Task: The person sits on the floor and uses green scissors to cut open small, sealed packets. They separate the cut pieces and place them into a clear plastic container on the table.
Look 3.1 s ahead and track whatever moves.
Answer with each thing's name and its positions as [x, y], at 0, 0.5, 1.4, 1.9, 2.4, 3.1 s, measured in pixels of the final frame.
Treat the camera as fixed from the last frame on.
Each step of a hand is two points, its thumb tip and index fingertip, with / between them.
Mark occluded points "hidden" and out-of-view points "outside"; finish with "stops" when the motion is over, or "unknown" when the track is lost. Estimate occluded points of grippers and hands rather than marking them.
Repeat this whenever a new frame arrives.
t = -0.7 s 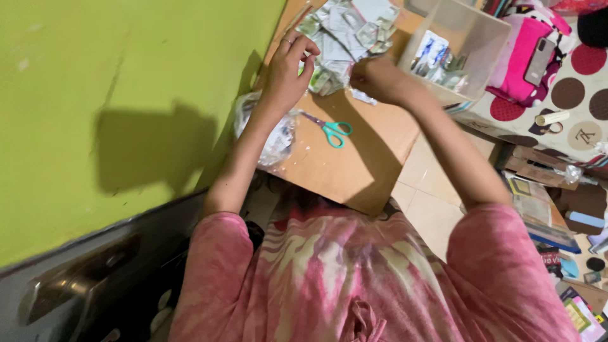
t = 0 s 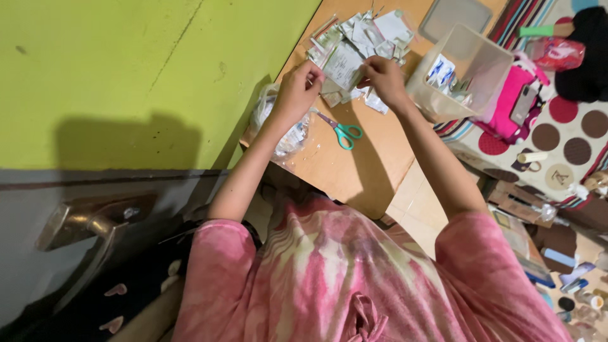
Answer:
small zip bag with white and green label: [343, 66] [356, 78] [388, 122] [392, 116] [372, 73] [372, 87]
left hand: [322, 78]/[319, 76] [345, 40]/[349, 43] [394, 68]/[392, 77] [390, 72]/[389, 77] [367, 76]/[364, 78] [366, 77]/[361, 82]
right hand: [363, 66]/[361, 69] [383, 95]/[380, 94] [399, 168]/[389, 123] [406, 150]/[400, 123] [401, 82]/[407, 79] [382, 86]/[379, 101]

